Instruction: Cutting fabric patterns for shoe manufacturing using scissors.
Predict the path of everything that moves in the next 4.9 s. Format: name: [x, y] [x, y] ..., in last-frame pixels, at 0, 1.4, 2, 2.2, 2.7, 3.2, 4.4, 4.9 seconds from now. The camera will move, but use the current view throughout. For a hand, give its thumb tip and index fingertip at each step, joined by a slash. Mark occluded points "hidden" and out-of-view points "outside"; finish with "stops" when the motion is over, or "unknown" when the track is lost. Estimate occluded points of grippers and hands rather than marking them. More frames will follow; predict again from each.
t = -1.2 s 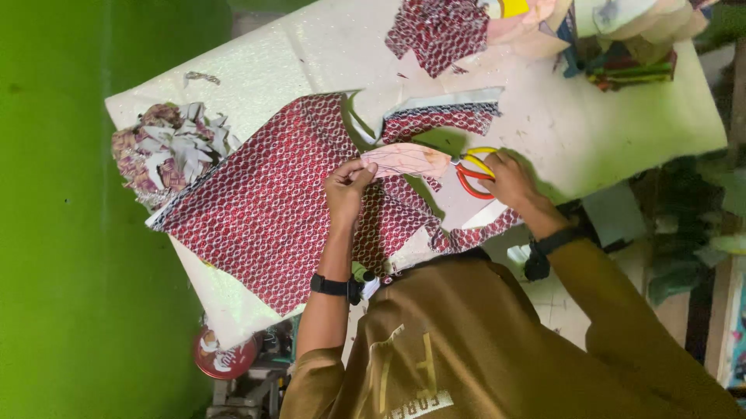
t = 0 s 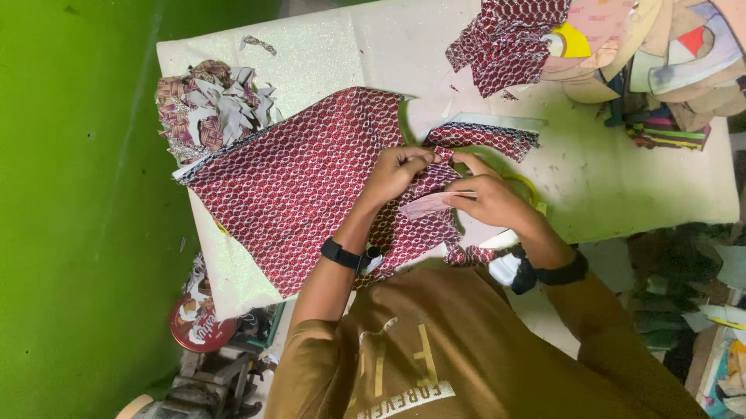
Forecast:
red and yellow handled scissors: [522, 189] [522, 189] [522, 189] [522, 189] [522, 189] [522, 189] [487, 184] [484, 188]
pink pattern template: [434, 204] [430, 181] [425, 195] [424, 193] [421, 196] [421, 195] [417, 183] [415, 179]
left hand: [424, 161]/[435, 158] [423, 176]/[420, 167] [425, 167]/[430, 170] [424, 165]/[430, 168] [426, 166]/[431, 170] [424, 168]/[432, 165] [427, 171]/[429, 162] [425, 169]/[432, 143]
right hand: [448, 203]/[445, 195] [458, 181]/[452, 170] [449, 178]/[445, 171] [451, 174]/[447, 170] [440, 182]/[445, 167] [441, 181]/[455, 160] [502, 200]/[508, 193] [503, 210]/[510, 196]

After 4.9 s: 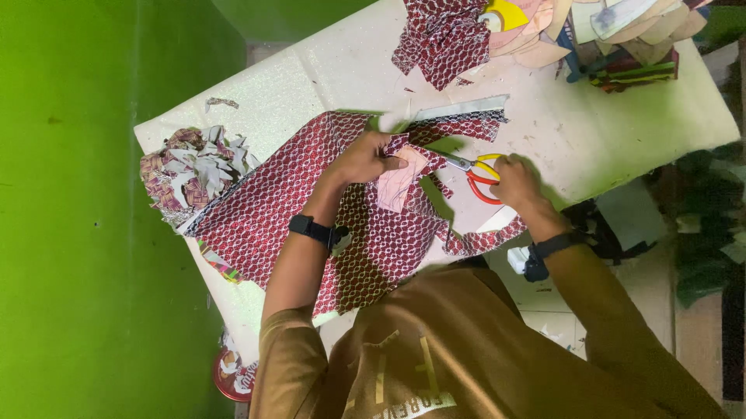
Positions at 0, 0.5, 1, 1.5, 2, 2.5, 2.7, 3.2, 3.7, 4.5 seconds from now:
red and yellow handled scissors: [470, 168] [491, 163] [467, 153] [443, 160] [439, 158] [450, 138] [457, 139] [480, 145] [490, 145] [500, 162]
pink pattern template: [400, 178] [398, 186] [424, 196] [423, 200] [423, 193] [431, 179] [432, 180] [444, 180] [441, 174] [456, 189]
large red patterned fabric sheet: [309, 207] [301, 206] [316, 208] [310, 208] [320, 208] [335, 209] [333, 210] [343, 203] [325, 143] [368, 156]
left hand: [406, 166]/[406, 140] [405, 174]/[406, 159] [434, 188]/[436, 175] [430, 190]/[439, 174] [370, 219]/[365, 207] [283, 269]/[261, 275] [275, 271]/[260, 272] [266, 243]/[250, 235] [189, 145]/[161, 117] [484, 208]/[489, 211]
right hand: [497, 183]/[500, 168] [495, 190]/[505, 185] [457, 187]/[464, 160] [440, 190]/[450, 175] [440, 185]/[447, 171] [448, 168]/[453, 155] [453, 168]/[459, 155] [466, 173]/[474, 161] [462, 173]/[470, 162] [478, 185]/[483, 174]

